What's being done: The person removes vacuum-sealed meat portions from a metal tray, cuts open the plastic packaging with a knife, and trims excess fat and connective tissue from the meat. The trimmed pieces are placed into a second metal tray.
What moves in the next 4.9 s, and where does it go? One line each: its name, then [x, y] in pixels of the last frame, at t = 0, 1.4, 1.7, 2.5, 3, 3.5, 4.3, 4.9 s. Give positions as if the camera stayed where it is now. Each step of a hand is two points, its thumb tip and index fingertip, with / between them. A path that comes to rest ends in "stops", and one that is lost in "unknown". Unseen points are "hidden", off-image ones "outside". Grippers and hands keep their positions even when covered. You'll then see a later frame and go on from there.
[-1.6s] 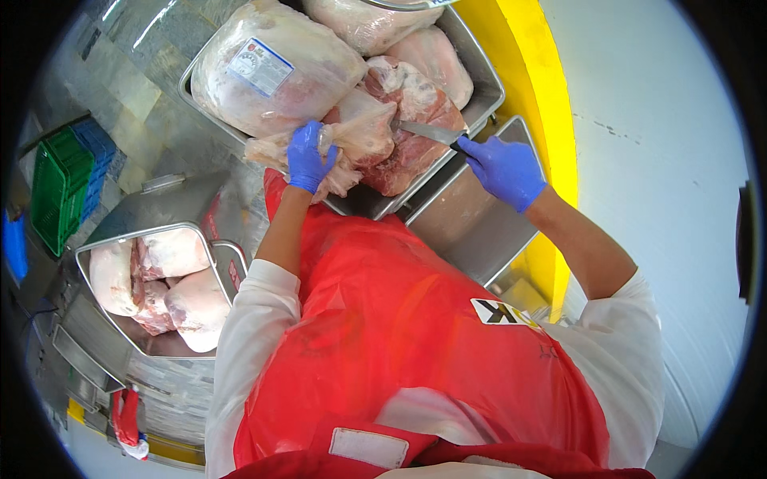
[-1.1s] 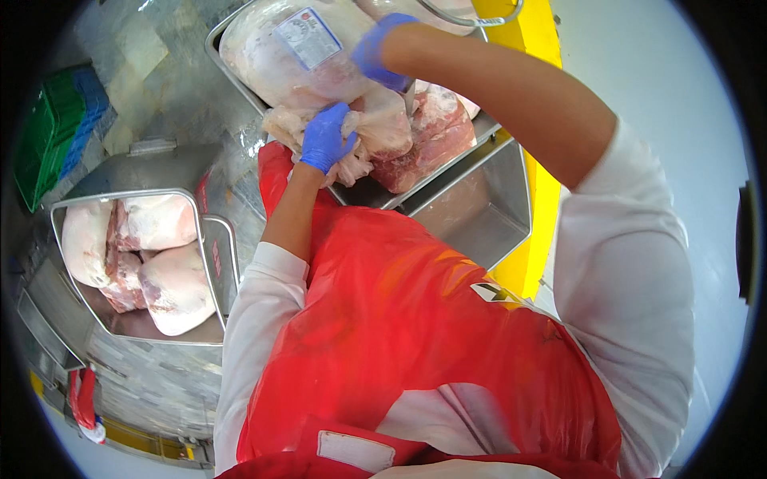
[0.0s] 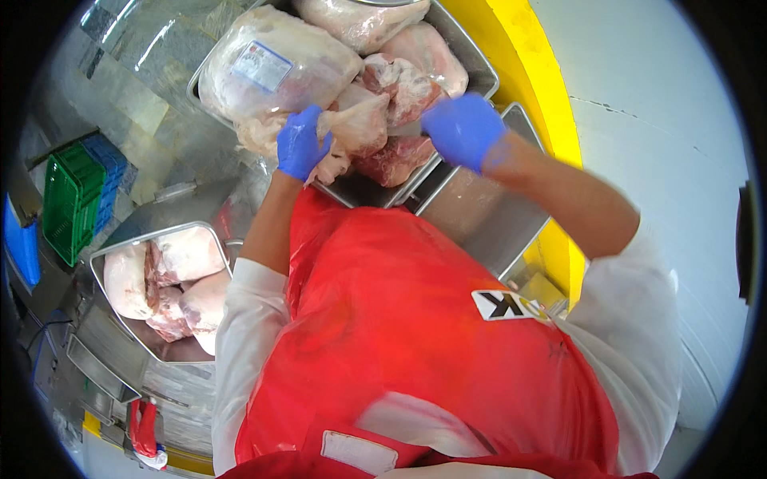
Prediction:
black-handled knife: [413, 128] [414, 154] [419, 161] [429, 178] [423, 165] [418, 152] [464, 232] [385, 347]
crumpled clear plastic wrap: [336, 132] [334, 137] [334, 137] [336, 134] [319, 136] [323, 137] [347, 205] [520, 183]
left hand: [329, 132]/[319, 116] [332, 130]/[324, 119] [330, 114]/[322, 104] [323, 113]/[314, 97] [320, 98]/[311, 81] [308, 117]/[304, 100] [313, 200]/[315, 179] [558, 160]/[565, 126]
right hand: [437, 128]/[429, 123] [428, 192]/[417, 180] [361, 96]/[366, 96] [453, 210]/[452, 196] [363, 124]/[359, 114] [435, 160]/[440, 151] [462, 247]/[463, 246] [380, 349]/[378, 351]

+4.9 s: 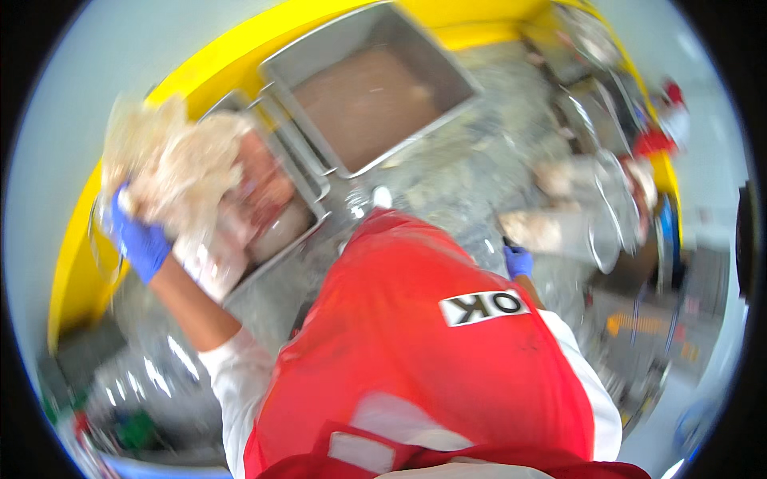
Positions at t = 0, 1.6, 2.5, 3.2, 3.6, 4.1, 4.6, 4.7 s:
black-handled knife: [506, 237] hidden [289, 89] [225, 139] [220, 140] [238, 115] [141, 195] [116, 246]
large red pork cut: [258, 186] [258, 186] [241, 187] [256, 194] [265, 191] [280, 184] [239, 260] [229, 315]
left hand: [121, 194]/[119, 179] [308, 199]/[302, 206] [233, 234]/[224, 238] [248, 253]/[251, 245] [255, 255]/[251, 242] [251, 245]/[251, 234] [245, 355]/[236, 343] [252, 419]/[240, 412]
right hand: [503, 245]/[508, 247] [541, 285]/[541, 294] [315, 104]/[320, 101] [241, 139]/[242, 145] [240, 144]/[245, 153] [266, 127]/[276, 140] [197, 197]/[206, 206] [177, 255]/[182, 262]

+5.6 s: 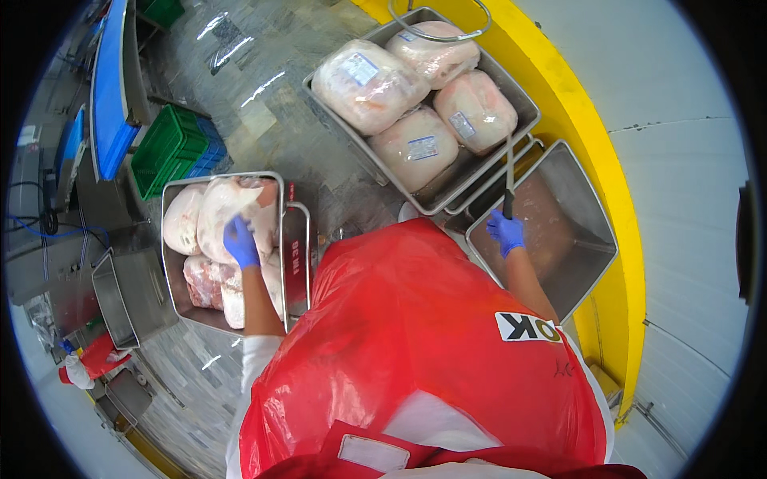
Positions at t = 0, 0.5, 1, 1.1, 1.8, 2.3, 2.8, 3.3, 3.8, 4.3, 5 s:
black-handled knife: [509, 182] [506, 217] [488, 304] [483, 296] [500, 292] [522, 240] [490, 303] [461, 328] [486, 292] [508, 192] [504, 170]
plastic-wrapped pork cut with label: [367, 86] [373, 79] [371, 83] [371, 84] [457, 95] [468, 141] [463, 150] [473, 151] [477, 129] [458, 133] [468, 122]
left hand: [241, 217]/[245, 218] [333, 78]/[317, 77] [365, 53]/[351, 61] [377, 53]/[366, 58] [418, 122]/[421, 103] [421, 162]/[416, 126] [481, 124]/[470, 105] [486, 130]/[480, 129] [376, 66]/[376, 71] [358, 112]/[350, 107] [419, 120]/[410, 124]
right hand: [493, 211]/[493, 217] [500, 250]/[506, 259] [469, 336]/[470, 350] [470, 328]/[472, 341] [473, 309]/[474, 311] [504, 267]/[508, 268] [465, 324]/[468, 325] [433, 344]/[436, 346] [461, 311]/[462, 315] [495, 223]/[502, 233] [487, 185]/[483, 193]

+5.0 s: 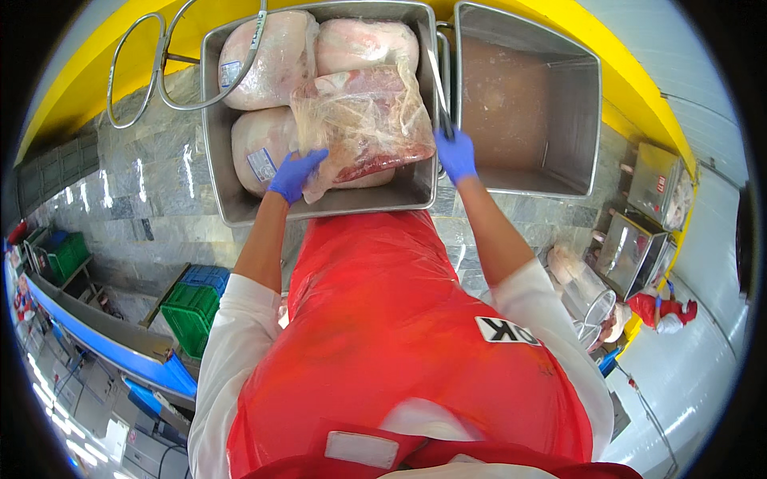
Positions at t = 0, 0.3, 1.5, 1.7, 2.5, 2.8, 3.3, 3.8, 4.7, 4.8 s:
black-handled knife: [440, 98] [401, 41] [527, 85] [463, 74] [470, 117] [456, 68] [497, 115] [228, 45] [351, 121] [308, 132]
plastic-wrapped pork cut with label: [366, 122] [363, 120] [369, 124] [368, 123] [372, 162] [360, 170] [369, 161] [353, 183] [303, 142] [303, 141]
left hand: [323, 150]/[320, 159] [331, 201]/[330, 203] [328, 189]/[327, 184] [330, 177]/[330, 178] [315, 197]/[322, 199] [279, 183]/[285, 176] [308, 185]/[322, 180] [329, 135]/[303, 112] [219, 275]/[224, 266] [221, 278]/[232, 269]
right hand: [438, 131]/[441, 137] [403, 74]/[415, 75] [509, 125]/[508, 122] [471, 114]/[473, 98] [456, 166]/[454, 167] [436, 99]/[436, 102] [481, 159]/[482, 161] [230, 73]/[233, 77] [356, 168]/[362, 159] [324, 180]/[332, 162]

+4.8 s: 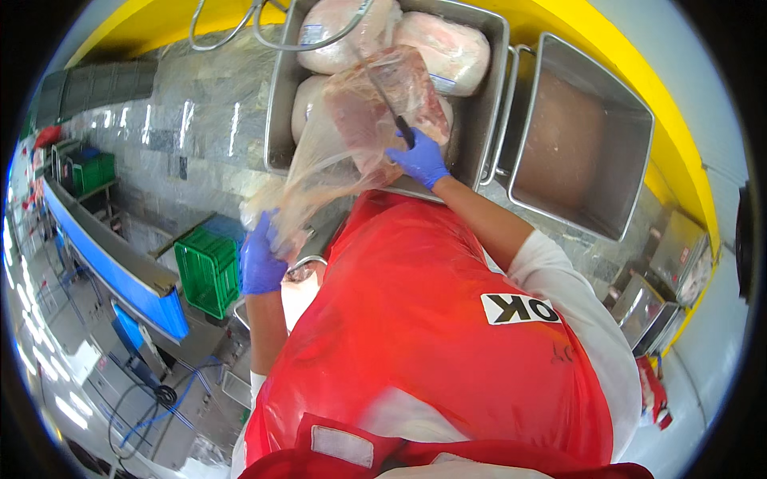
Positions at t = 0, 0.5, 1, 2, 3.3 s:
black-handled knife: [389, 105] [329, 3] [400, 126] [480, 169] [491, 172]
plastic-wrapped pork cut with label: [386, 110] [380, 116] [385, 118] [399, 118] [385, 117]
left hand: [264, 215]/[277, 211] [328, 139]/[283, 115] [299, 117]/[294, 106] [379, 89]/[370, 73] [306, 111]/[307, 109]
right hand: [393, 153]/[403, 140] [335, 36]/[339, 35] [384, 153]/[400, 158] [444, 198]/[449, 200] [457, 202]/[470, 202]

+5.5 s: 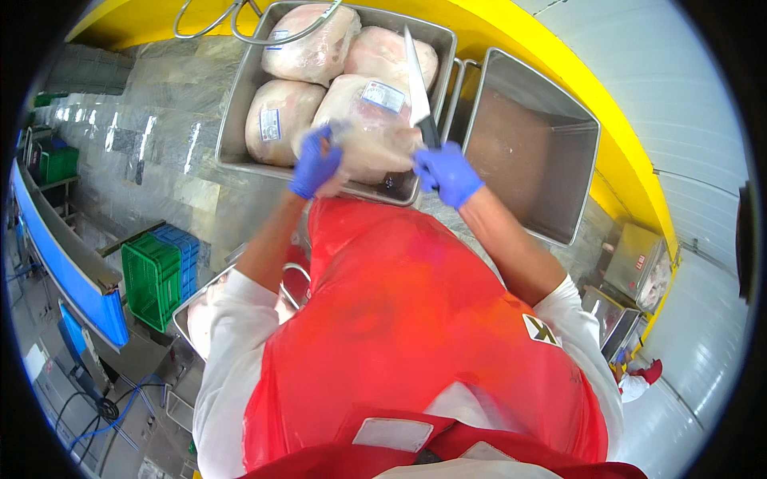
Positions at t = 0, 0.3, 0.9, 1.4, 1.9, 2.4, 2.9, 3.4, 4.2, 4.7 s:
black-handled knife: [419, 96] [420, 30] [424, 68] [402, 99] [453, 136] [444, 144] [402, 102] [403, 87] [411, 70] [413, 98]
plastic-wrapped pork cut with label: [367, 122] [374, 86] [383, 60] [375, 92] [369, 110] [376, 110] [332, 109] [336, 103] [340, 104] [343, 112]
left hand: [340, 150]/[347, 133] [206, 155]/[208, 134] unknown
right hand: [409, 155]/[411, 158] [422, 81]/[416, 91] [409, 113]/[408, 109] [410, 137]/[415, 137] [442, 174]/[447, 177] [427, 179]/[433, 183] [391, 177]/[391, 164] [398, 181]/[384, 153] [403, 111]/[409, 116] [419, 137]/[422, 133]

